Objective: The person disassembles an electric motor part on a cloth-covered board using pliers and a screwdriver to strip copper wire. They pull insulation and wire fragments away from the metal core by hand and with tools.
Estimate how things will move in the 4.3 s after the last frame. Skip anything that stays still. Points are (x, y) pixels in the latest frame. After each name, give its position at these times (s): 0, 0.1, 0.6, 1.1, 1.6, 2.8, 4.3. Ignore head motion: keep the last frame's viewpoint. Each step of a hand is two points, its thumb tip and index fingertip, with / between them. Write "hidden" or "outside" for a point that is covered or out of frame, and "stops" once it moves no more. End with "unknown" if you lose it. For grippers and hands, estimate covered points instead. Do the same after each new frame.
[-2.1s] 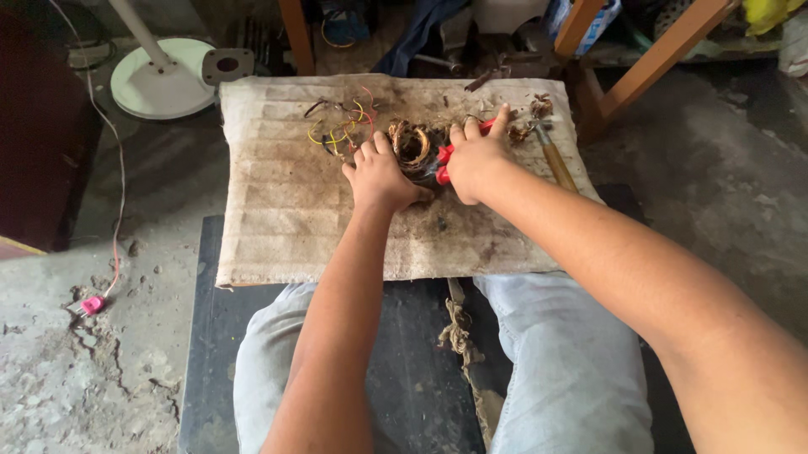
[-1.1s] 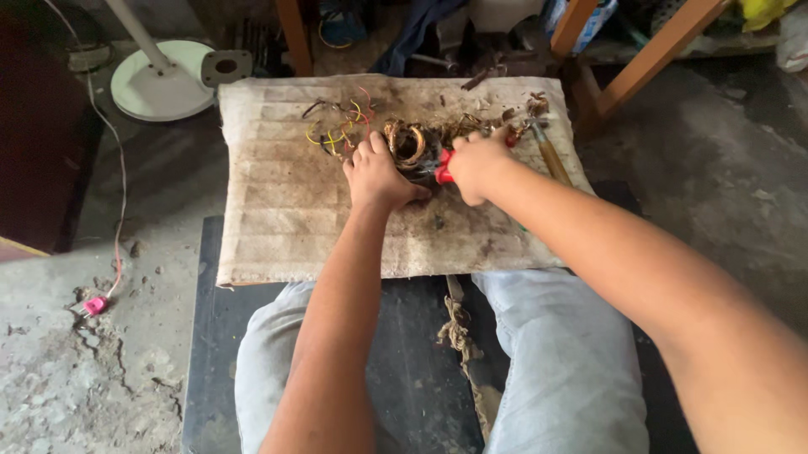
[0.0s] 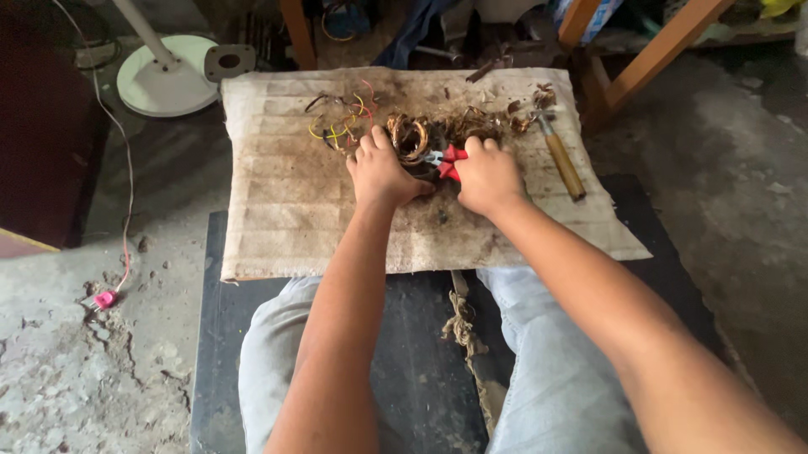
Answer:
red-handled pliers: (454, 163) (455, 163) (475, 162) (460, 164) stops
left hand: (430, 188)/(374, 127) (429, 188)/(372, 124) (429, 188)/(373, 131) (435, 184)/(368, 128) (413, 183)/(383, 94) (417, 195)/(378, 122) (420, 191)/(383, 118)
right hand: (468, 195)/(471, 181) (466, 192)/(466, 178) (497, 187)/(489, 175) (447, 187)/(471, 174) (456, 209)/(480, 194) (471, 196)/(477, 182) (474, 197)/(469, 189)

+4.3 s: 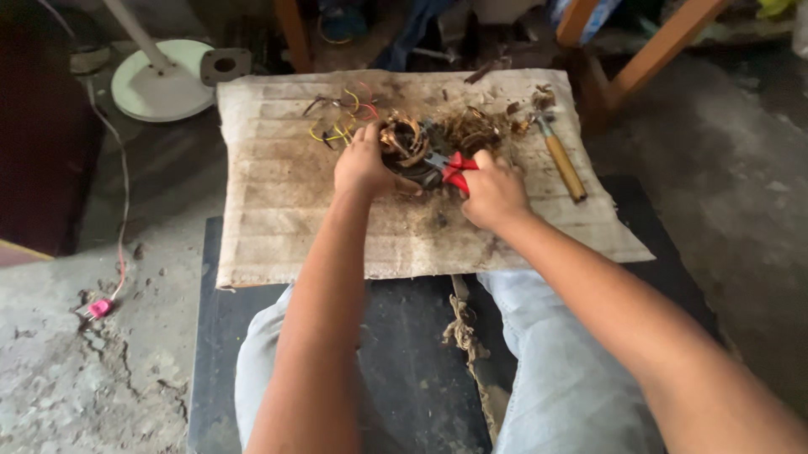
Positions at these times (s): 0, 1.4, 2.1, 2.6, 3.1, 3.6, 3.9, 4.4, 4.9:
red-handled pliers: (458, 172) (443, 164) (451, 164) (451, 174) (448, 163) (454, 172) (458, 170) (451, 163) (451, 175)
left hand: (416, 194)/(378, 121) (414, 196)/(373, 122) (418, 196)/(374, 120) (418, 201)/(374, 122) (418, 200)/(371, 129) (420, 198)/(373, 129) (430, 186)/(365, 132) (417, 199)/(368, 124) (420, 197)/(367, 130)
right hand: (470, 200)/(465, 192) (470, 197)/(467, 172) (474, 186)/(473, 178) (460, 200)/(457, 190) (472, 188)/(473, 169) (471, 208)/(467, 190) (477, 207)/(478, 187) (463, 195)/(462, 162) (458, 204)/(458, 190)

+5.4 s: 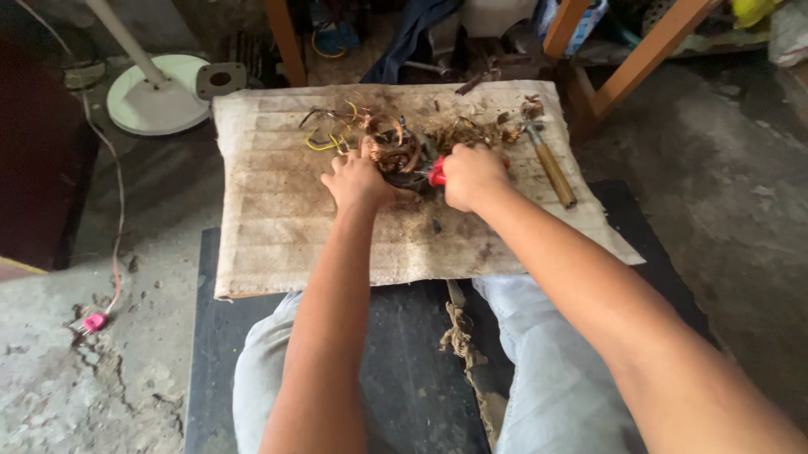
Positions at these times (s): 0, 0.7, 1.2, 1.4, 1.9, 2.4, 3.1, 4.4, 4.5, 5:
red-handled pliers: (441, 172) (441, 173) (453, 164) (438, 163) (439, 179) (436, 164) (435, 167) (428, 167) (437, 158) (478, 153)
round metal motor stator: (400, 164) (402, 161) (396, 153) (398, 155) (404, 152) (400, 156) (400, 160) (400, 156) (402, 155) (411, 152)
copper winding bundle: (391, 145) (392, 145) (384, 139) (390, 142) (402, 145) (390, 144) (403, 140) (441, 136) (452, 130) (464, 129)
left hand: (414, 203)/(364, 136) (418, 203)/(364, 142) (426, 188)/(363, 156) (427, 190)/(362, 157) (418, 194)/(367, 143) (421, 193)/(364, 132) (423, 192)/(363, 141) (421, 184)/(360, 128) (421, 187)/(357, 128) (427, 188)/(360, 128)
right hand: (463, 193)/(461, 181) (461, 197)/(464, 185) (475, 199)/(471, 179) (467, 196)/(457, 168) (451, 206)/(453, 194) (455, 187)/(457, 174) (452, 190)/(454, 176) (436, 186)/(441, 179) (444, 178)/(433, 177) (457, 172)/(456, 152)

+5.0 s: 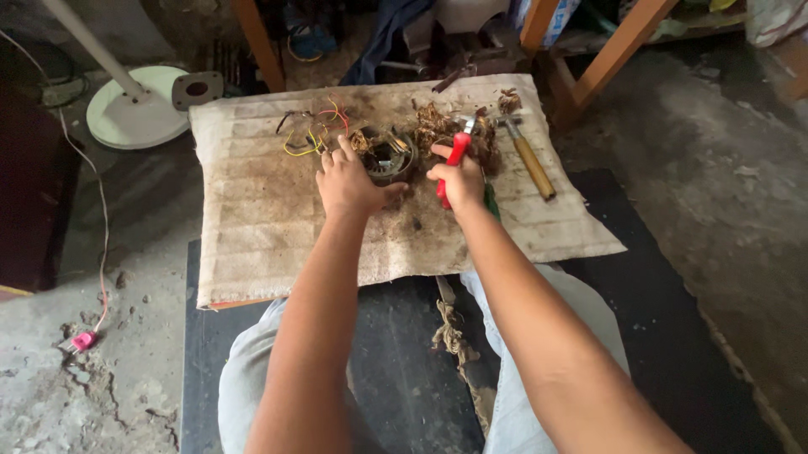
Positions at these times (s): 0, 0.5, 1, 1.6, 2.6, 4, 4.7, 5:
red-handled pliers: (456, 154) (474, 156) (472, 158) (458, 161) (511, 115) (487, 107) (477, 129) (477, 129)
round metal motor stator: (388, 156) (395, 159) (374, 152) (381, 158) (387, 158) (383, 160) (373, 147) (374, 147)
left hand: (406, 191)/(335, 135) (371, 159)/(376, 141) (469, 85)/(430, 70) (397, 189)/(384, 169) (397, 195)/(391, 169) (395, 196)/(384, 175) (358, 130)/(369, 150) (368, 131)/(360, 134)
right hand: (435, 174)/(434, 153) (449, 158)/(450, 160) (446, 164)/(448, 165) (436, 178)/(435, 170) (488, 127)/(494, 128) (471, 127)/(485, 114) (386, 156)/(381, 140) (386, 145)/(387, 136)

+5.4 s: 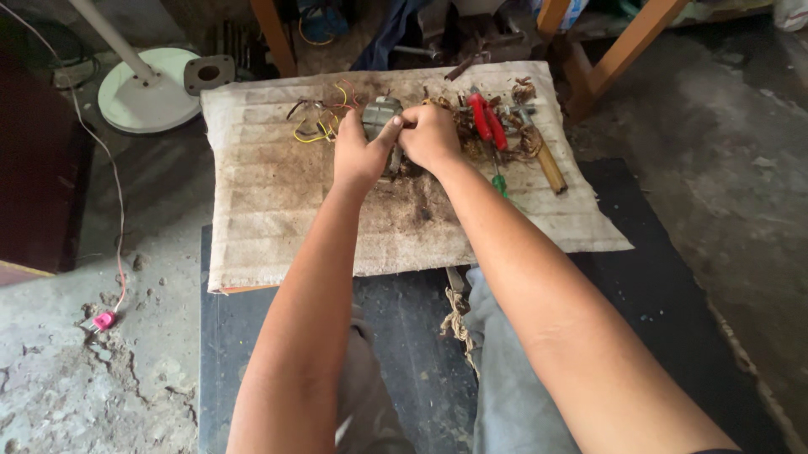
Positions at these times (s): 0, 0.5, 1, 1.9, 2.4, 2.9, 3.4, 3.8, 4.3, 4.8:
left hand: (395, 123)/(370, 114) (390, 120)/(375, 120) (390, 122)/(364, 102) (388, 114)/(370, 101) (395, 118)/(369, 100) (392, 120)/(369, 104) (394, 114)/(372, 96) (403, 122)/(359, 95) (403, 135)/(365, 103) (406, 138)/(363, 102)
right hand: (397, 129)/(396, 126) (394, 128)/(394, 118) (393, 131)/(396, 124) (397, 137)/(399, 118) (396, 126)/(402, 129) (393, 130)/(397, 128) (395, 172)/(395, 156) (396, 169)/(401, 160) (386, 167)/(391, 158) (391, 159)/(395, 162)

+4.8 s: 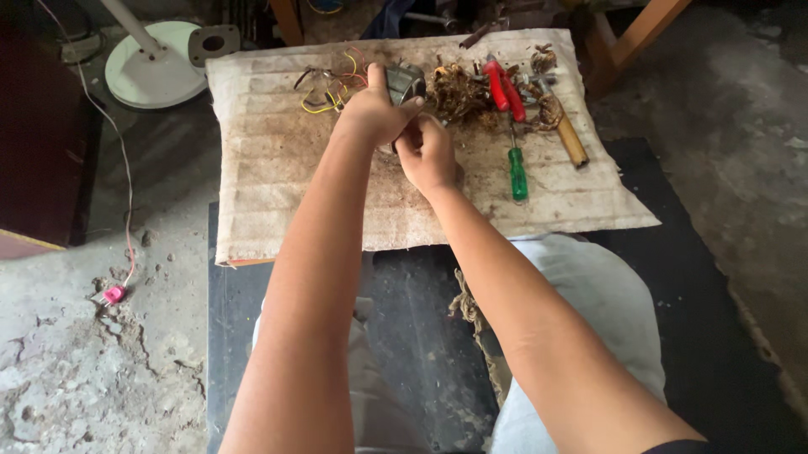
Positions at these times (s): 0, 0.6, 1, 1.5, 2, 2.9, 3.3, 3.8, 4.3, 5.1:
round metal motor stator: (401, 103) (402, 103) (401, 103) (403, 100) (401, 108) (397, 105) (400, 104) (393, 104) (390, 117) (402, 100)
left hand: (417, 106)/(373, 67) (417, 105)/(371, 68) (417, 107)/(371, 64) (421, 104)/(369, 64) (419, 104)/(368, 67) (413, 103)/(369, 71) (424, 99)/(371, 69) (291, 162)/(221, 170) (297, 191)/(228, 190) (415, 119)/(373, 107)
right hand: (401, 129)/(406, 132) (397, 135)/(403, 130) (393, 134)/(402, 132) (396, 131)/(403, 131) (424, 114)/(422, 124) (394, 134)/(398, 135) (395, 129)/(402, 141) (401, 131)/(403, 115) (401, 137)/(401, 124) (406, 133)/(407, 129)

